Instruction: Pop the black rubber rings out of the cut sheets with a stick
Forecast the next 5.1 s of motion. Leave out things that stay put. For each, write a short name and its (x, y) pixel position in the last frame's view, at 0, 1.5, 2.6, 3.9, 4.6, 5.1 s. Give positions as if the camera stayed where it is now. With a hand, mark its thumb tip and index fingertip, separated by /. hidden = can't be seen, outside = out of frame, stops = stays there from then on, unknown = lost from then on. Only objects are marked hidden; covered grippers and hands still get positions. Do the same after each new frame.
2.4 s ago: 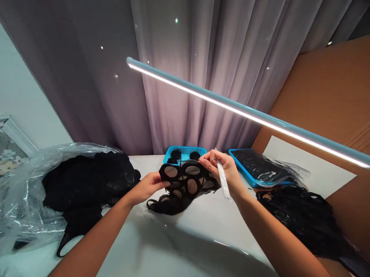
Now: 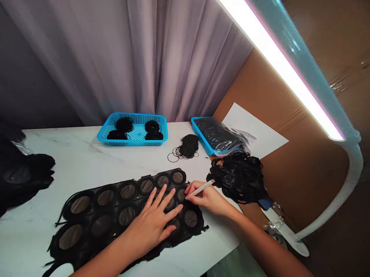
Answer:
flat white stick: (201, 189) (191, 170) (194, 174) (212, 224) (193, 228) (191, 264)
thin black rubber disc: (177, 177) hidden (184, 166) hidden hidden hidden
thin black rubber disc: (191, 219) (191, 219) (191, 219) (198, 214) hidden hidden
left hand: (172, 223)/(183, 207) (175, 205)/(179, 186) (173, 203)/(178, 186) (178, 255)/(195, 234) (159, 274)/(174, 247) (158, 276)/(173, 248)
right hand: (188, 198)/(193, 199) (179, 179)/(184, 179) (189, 169)/(188, 172) (204, 210)/(198, 210) (177, 237)/(177, 239) (179, 236)/(175, 238)

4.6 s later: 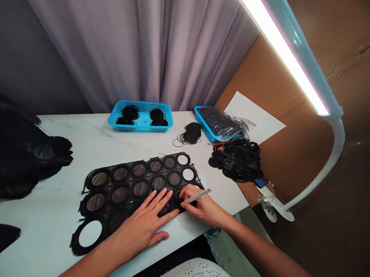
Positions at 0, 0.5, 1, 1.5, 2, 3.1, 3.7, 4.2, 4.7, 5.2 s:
flat white stick: (197, 196) (195, 222) (189, 174) (188, 174) (193, 164) (181, 158) (194, 142) (167, 161) (164, 176) (175, 175)
thin black rubber disc: (169, 162) (169, 162) (169, 162) (169, 162) (169, 162) (169, 162) (182, 136) hidden hidden hidden
left hand: (168, 232)/(180, 211) (168, 233)/(179, 212) (168, 206)/(175, 188) (166, 206)/(176, 189) (168, 208)/(175, 190) (167, 186)/(171, 172) (164, 188)/(168, 170) (152, 196)/(156, 178) (152, 197)/(156, 179) (153, 216)/(159, 195)
right hand: (183, 203)/(183, 205) (185, 203)/(181, 205) (177, 179)/(180, 183) (176, 181)/(181, 183) (188, 162)/(185, 164) (171, 164)/(174, 167) (182, 141)/(181, 143) (156, 170)/(158, 172) (154, 174)/(153, 177) (164, 176)/(160, 178)

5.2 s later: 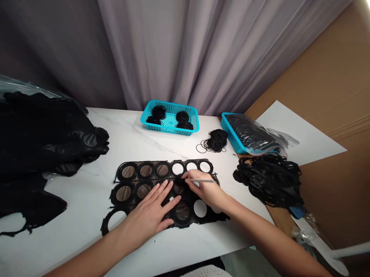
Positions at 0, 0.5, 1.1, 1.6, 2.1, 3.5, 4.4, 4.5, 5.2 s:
flat white stick: (201, 181) (196, 186) (195, 193) (214, 196) (202, 213) (180, 215) (183, 185) (177, 191) (176, 188)
thin black rubber disc: (180, 187) (180, 187) (180, 187) (190, 192) hidden hidden hidden hidden hidden
left hand: (174, 216)/(182, 197) (172, 219)/(182, 200) (172, 218)/(182, 199) (173, 240)/(184, 218) (172, 249)/(184, 228) (154, 264)/(164, 235) (154, 229)/(161, 208) (156, 224)/(162, 204) (153, 223)/(162, 205)
right hand: (189, 179)/(185, 181) (183, 193)/(186, 196) (181, 197)/(182, 201) (198, 189)/(194, 189) (187, 221)/(190, 225) (164, 229)/(168, 233) (172, 183)/(168, 184) (164, 194)/(162, 197) (164, 195)/(164, 198)

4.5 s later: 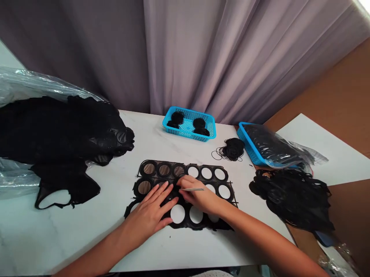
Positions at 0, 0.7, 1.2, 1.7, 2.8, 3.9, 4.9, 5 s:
flat white stick: (193, 189) (193, 187) (193, 187) (194, 188) (193, 187) (217, 161) (185, 190) (188, 177)
thin black rubber disc: (178, 189) (177, 190) (177, 189) (177, 190) (177, 190) (200, 160) hidden hidden
thin black rubber disc: (179, 172) (179, 172) (179, 172) (179, 172) (179, 172) (179, 172) (178, 168) (179, 163)
left hand: (171, 218)/(178, 200) (169, 216)/(178, 201) (168, 218)/(181, 208) (165, 216)/(180, 205) (168, 216)/(180, 202) (170, 233)/(176, 198) (169, 195)/(177, 180) (169, 194)/(178, 180)
right hand: (181, 191)/(179, 193) (181, 192)/(181, 194) (181, 192)/(179, 192) (182, 193)/(184, 197) (181, 194)/(182, 197) (203, 159)/(200, 160) (178, 177)/(175, 180) (183, 168)/(179, 170)

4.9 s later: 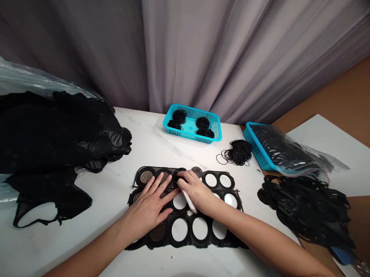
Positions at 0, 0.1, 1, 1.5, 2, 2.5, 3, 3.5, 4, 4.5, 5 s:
flat white stick: (189, 201) (191, 185) (353, 235) (342, 216) (185, 172) (175, 171) (186, 155) (178, 198) (176, 199) (174, 226) (159, 170)
thin black rubber disc: (164, 177) (164, 177) (164, 177) (164, 177) (164, 177) (164, 177) (180, 147) hidden hidden hidden hidden
left hand: (170, 205)/(180, 189) (170, 204)/(180, 189) (213, 159)/(213, 161) (210, 212)/(218, 209) (157, 205)/(162, 188) (156, 206)/(163, 189) (156, 205)/(162, 189) (153, 237)/(162, 216) (153, 236)/(162, 216) (152, 235)/(162, 214) (148, 213)/(147, 192)
right hand: (180, 185)/(177, 188) (186, 174)/(182, 177) (304, 205)/(290, 207) (314, 199)/(311, 205) (170, 184)/(172, 183) (164, 181)/(165, 180) (180, 155)/(178, 157) (164, 208)/(169, 212) (161, 209)/(169, 211) (163, 214)/(159, 219) (148, 174)/(151, 178)

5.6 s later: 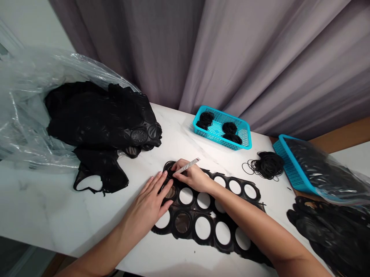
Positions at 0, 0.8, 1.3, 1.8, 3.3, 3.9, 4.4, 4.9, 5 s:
flat white stick: (186, 167) (188, 187) (185, 188) (185, 190) outside (208, 234) (200, 242) (353, 248) outside
thin black rubber disc: (170, 192) (170, 192) (170, 192) (170, 192) (321, 236) hidden hidden hidden hidden
thin black rubber disc: (182, 223) (182, 223) (182, 223) (182, 223) (182, 223) (182, 223) (182, 223) (309, 223) (315, 224)
left hand: (171, 198)/(174, 181) (168, 224)/(171, 204) (166, 223)/(169, 204) (166, 224)/(169, 204) (162, 246)/(170, 235) (169, 254)/(184, 239) (168, 253)/(182, 238) (172, 246)/(182, 231) (185, 239)/(194, 227)
right hand: (174, 174)/(179, 176) (175, 192)/(176, 196) (171, 198)/(177, 199) (170, 199)/(176, 202) (348, 247)/(351, 259) (190, 237)/(191, 247) (185, 240)/(184, 248) (327, 229)/(322, 233) (346, 244)/(341, 243)

